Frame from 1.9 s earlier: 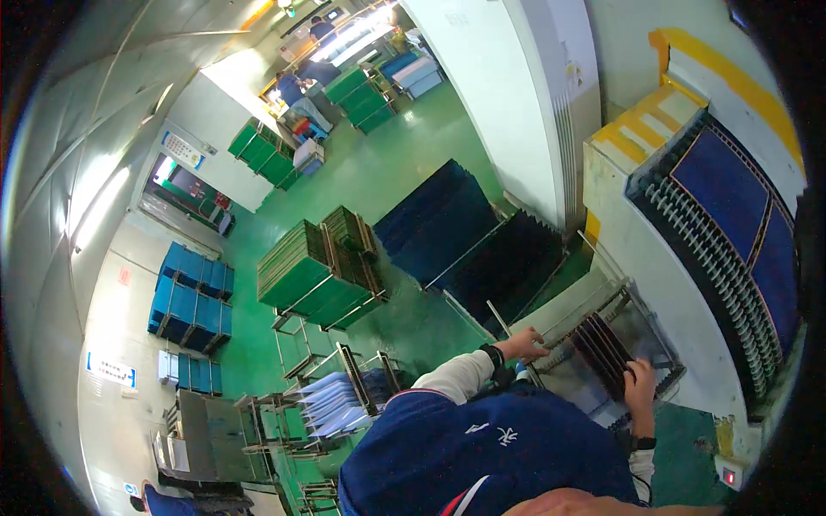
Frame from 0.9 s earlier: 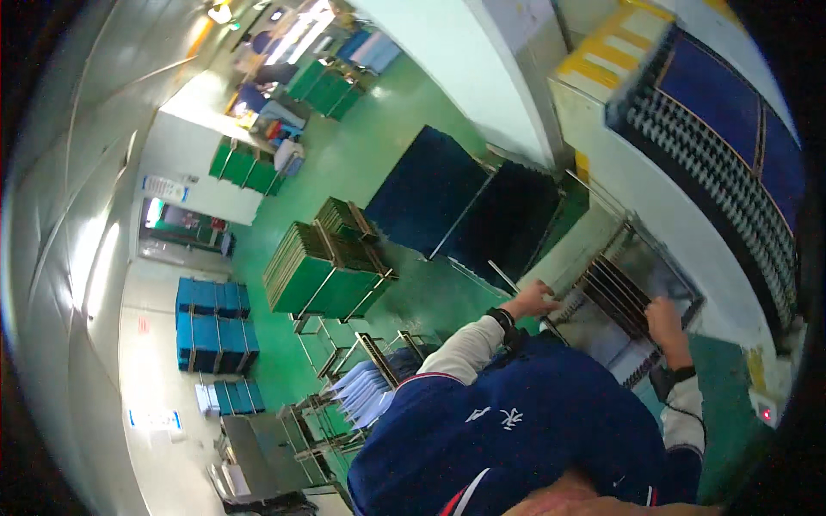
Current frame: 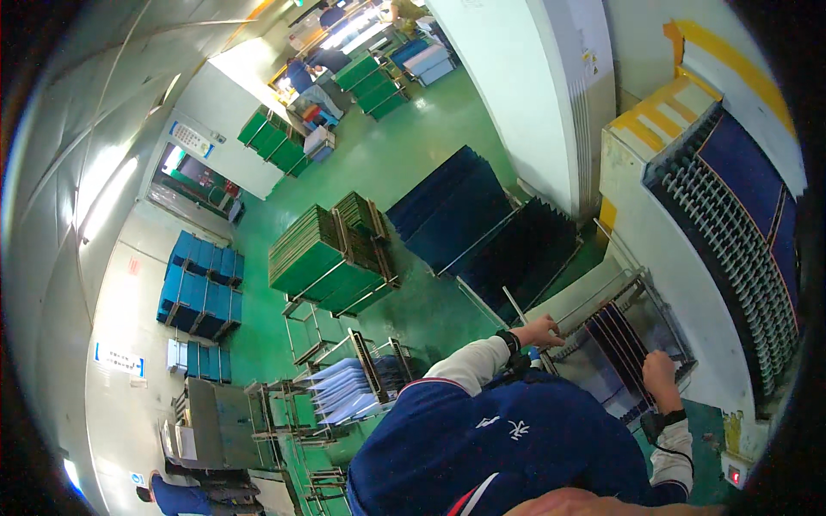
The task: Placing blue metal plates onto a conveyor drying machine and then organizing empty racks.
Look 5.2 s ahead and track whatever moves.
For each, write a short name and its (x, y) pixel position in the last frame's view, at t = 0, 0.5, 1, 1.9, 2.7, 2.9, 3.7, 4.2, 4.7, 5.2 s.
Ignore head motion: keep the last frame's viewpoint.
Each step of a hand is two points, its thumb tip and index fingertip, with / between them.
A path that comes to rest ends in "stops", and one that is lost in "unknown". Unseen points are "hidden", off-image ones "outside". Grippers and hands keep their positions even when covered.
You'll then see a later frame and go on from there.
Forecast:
blue copper-edged plate: (630, 334) (629, 334) (638, 334) (690, 285) (733, 327) (745, 332) (786, 335) (787, 328) (785, 326) hidden
blue copper-edged plate: (625, 338) (624, 338) (635, 336) (687, 289) (691, 301) (700, 275) (728, 242) (732, 231) (736, 212) (736, 212)
left hand: (562, 345)/(556, 335) (563, 345)/(557, 331) (564, 342)/(559, 331) (617, 283)/(624, 294) (632, 273)/(640, 273) (629, 245)/(637, 244) (642, 223)/(642, 225) (652, 207)/(652, 211) (641, 229)/(640, 237) (584, 273)/(584, 281)
right hand: (647, 364)/(649, 365) (640, 357)/(645, 359) (668, 349)/(671, 347) (735, 334)/(728, 327) (706, 415)/(703, 411) (711, 420)/(709, 416) (748, 416)/(741, 419) (756, 407)/(748, 409) (754, 410)/(743, 414) (761, 384)/(756, 388)

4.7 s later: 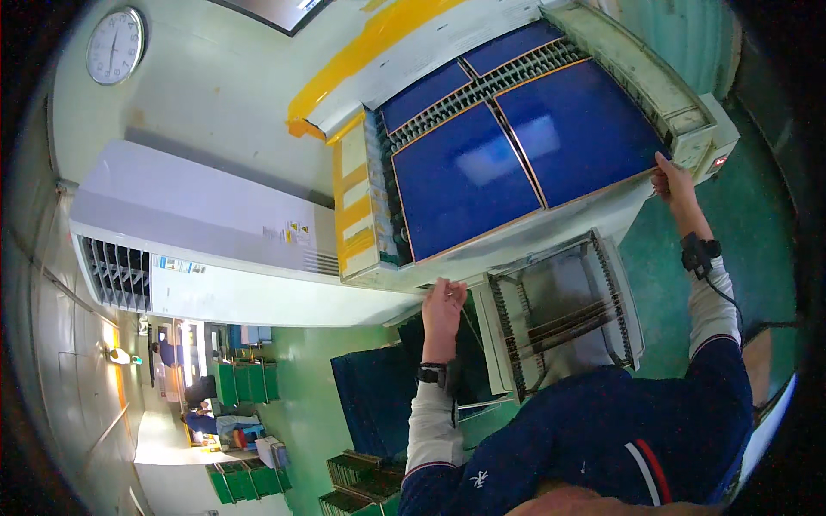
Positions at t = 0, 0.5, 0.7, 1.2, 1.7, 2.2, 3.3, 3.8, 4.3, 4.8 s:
blue copper-edged plate: (577, 130) (573, 120) (565, 116) (560, 108) (559, 103) (531, 68) stops
blue copper-edged plate: (568, 319) (568, 319) (568, 319) (568, 319) (568, 319) (568, 319) (535, 321) (541, 316) (542, 315) (553, 305)
blue copper-edged plate: (569, 324) (569, 324) (569, 324) (569, 324) (569, 324) (569, 324) (537, 328) (543, 322) (545, 320) (556, 309)
left hand: (440, 282)/(447, 284) (462, 345)/(470, 346) (470, 353)/(477, 354) (473, 367)/(481, 366) (472, 372)/(479, 373) (482, 379)/(488, 378) (517, 343)/(516, 346) (523, 344)/(520, 347) stops
right hand: (658, 153)/(659, 169) (633, 150)/(636, 157) (594, 152)/(596, 139) (569, 152)/(568, 128) (566, 145)/(567, 121) (554, 275)/(549, 260) (561, 320)/(558, 314) (562, 313)/(562, 309) (564, 309)/(563, 306) (552, 299)/(554, 295)

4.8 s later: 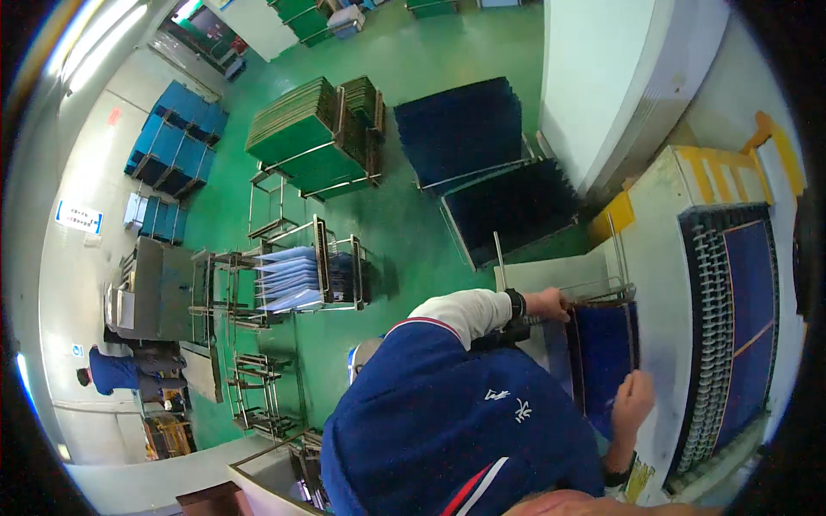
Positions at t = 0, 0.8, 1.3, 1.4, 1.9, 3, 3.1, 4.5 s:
blue copper-edged plate: (604, 361) (667, 339) (684, 376) (688, 391) (697, 415) (721, 446) (721, 446) (749, 397)
blue copper-edged plate: (600, 364) (657, 341) (665, 316) (670, 320) (681, 327) (714, 314) (715, 314) (721, 304)
left hand: (566, 320)/(561, 314) (607, 303)/(604, 313) (603, 281)/(604, 287) (608, 279)/(610, 284) (619, 270)/(623, 273) (650, 245)/(651, 250) (651, 245)/(652, 249) (660, 245)/(657, 255)
right hand: (632, 378)/(633, 379) (675, 407)/(681, 399) (679, 434)/(679, 428) (678, 458)/(677, 453) (623, 481)/(625, 461) (649, 474)/(643, 470) (649, 474)/(644, 470) (662, 459)/(657, 452)

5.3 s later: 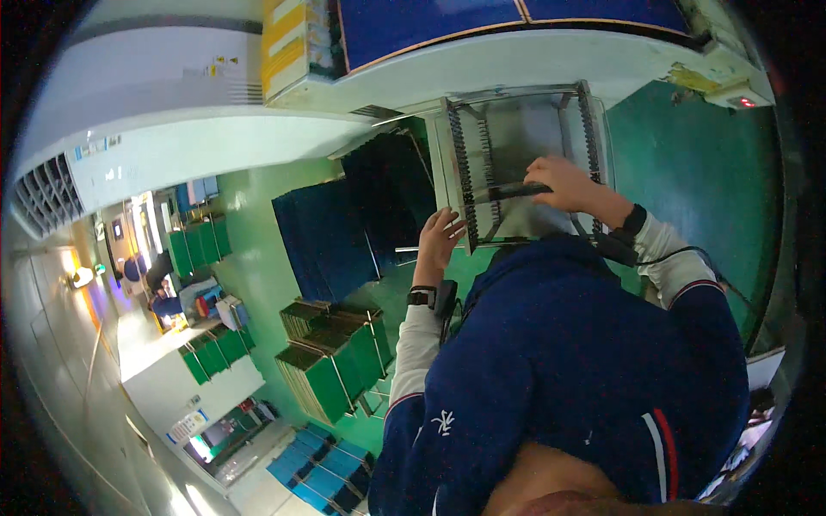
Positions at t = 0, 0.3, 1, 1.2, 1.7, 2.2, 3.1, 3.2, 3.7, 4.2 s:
blue copper-edged plate: (519, 190) (519, 186) (520, 179) (517, 174) (514, 167) stops
blue copper-edged plate: (519, 195) (519, 192) (519, 184) (517, 179) (515, 174) stops
left hand: (444, 211)/(450, 209) (457, 208)/(461, 205) (464, 218)/(468, 216) (465, 216)/(468, 214) (472, 211)/(471, 210) stops
right hand: (536, 201)/(530, 183) (541, 202)/(533, 187) (551, 187)/(553, 185) (552, 185)/(553, 181) stops

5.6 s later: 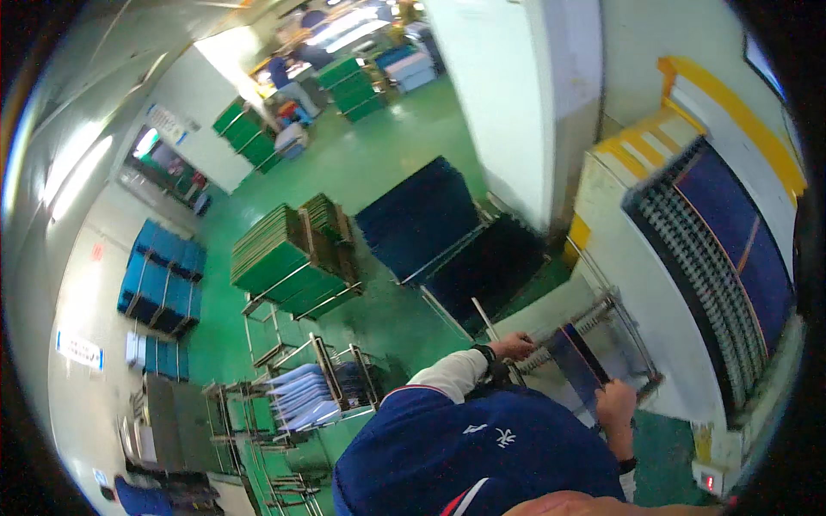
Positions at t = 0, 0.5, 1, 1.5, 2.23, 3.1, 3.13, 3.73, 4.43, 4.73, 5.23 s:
blue copper-edged plate: (581, 364) (659, 335) (674, 309) (715, 368) (732, 372) (738, 352) (738, 352) (744, 349) (750, 343) (750, 339) (754, 334)
blue copper-edged plate: (577, 366) (652, 335) (669, 307) (674, 292) (689, 275) (701, 260) (701, 260) (711, 234) stops
left hand: (539, 345)/(536, 346) (572, 343)/(574, 346) (592, 284)/(603, 289) (601, 275)/(608, 274) (616, 248)/(621, 249) (634, 236)/(634, 242) (635, 236)/(635, 242) (635, 239)/(633, 249) (538, 337)/(534, 340) (526, 362)/(519, 364) (531, 384)/(521, 384)
right hand: (602, 396)/(609, 396) (683, 377)/(678, 376) (698, 350)/(691, 345) (697, 429)/(691, 421) (701, 450)/(696, 447) (717, 430)/(712, 426) (717, 430)/(713, 426) (721, 424)/(720, 415) (717, 364)/(733, 357) (719, 362)/(735, 354) (724, 358)/(738, 351)

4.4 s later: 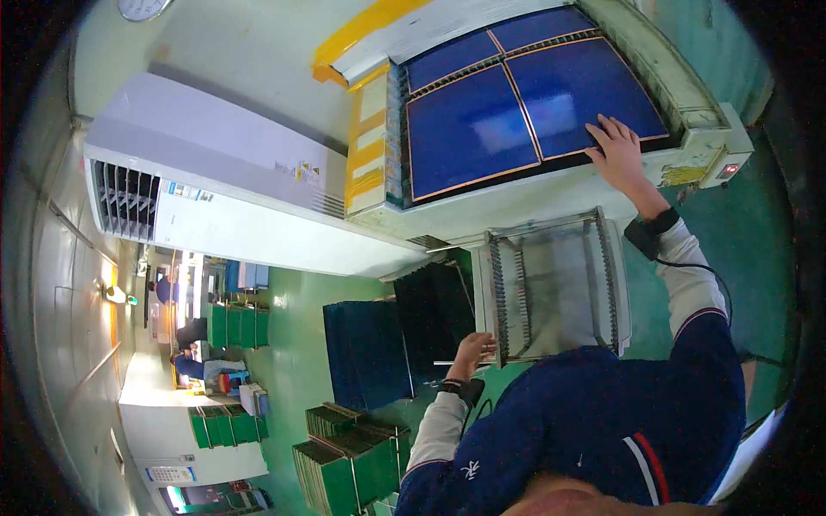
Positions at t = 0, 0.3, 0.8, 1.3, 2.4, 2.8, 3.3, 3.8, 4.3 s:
blue copper-edged plate: (583, 98) (580, 96) (577, 89) (544, 82) stops
slotted steel plate rack: (552, 286) (552, 287) (551, 289) (552, 290) (568, 285) (567, 287) (575, 285) (580, 294) (571, 292)
left hand: (489, 334)/(492, 336) (508, 352)/(509, 356) (531, 355)/(528, 361) (527, 351)/(523, 361) (562, 350)/(568, 358) (559, 352)/(566, 358) (566, 354)/(575, 361) (588, 366)/(591, 377) (530, 339)/(511, 334)
right hand: (592, 150)/(592, 125) (591, 146)/(590, 121) (589, 138)/(588, 115) (578, 153)/(575, 143) (539, 209)/(548, 209) (535, 211)/(551, 212) (548, 219)/(551, 213) (549, 225)/(557, 216) (554, 222)/(556, 219)

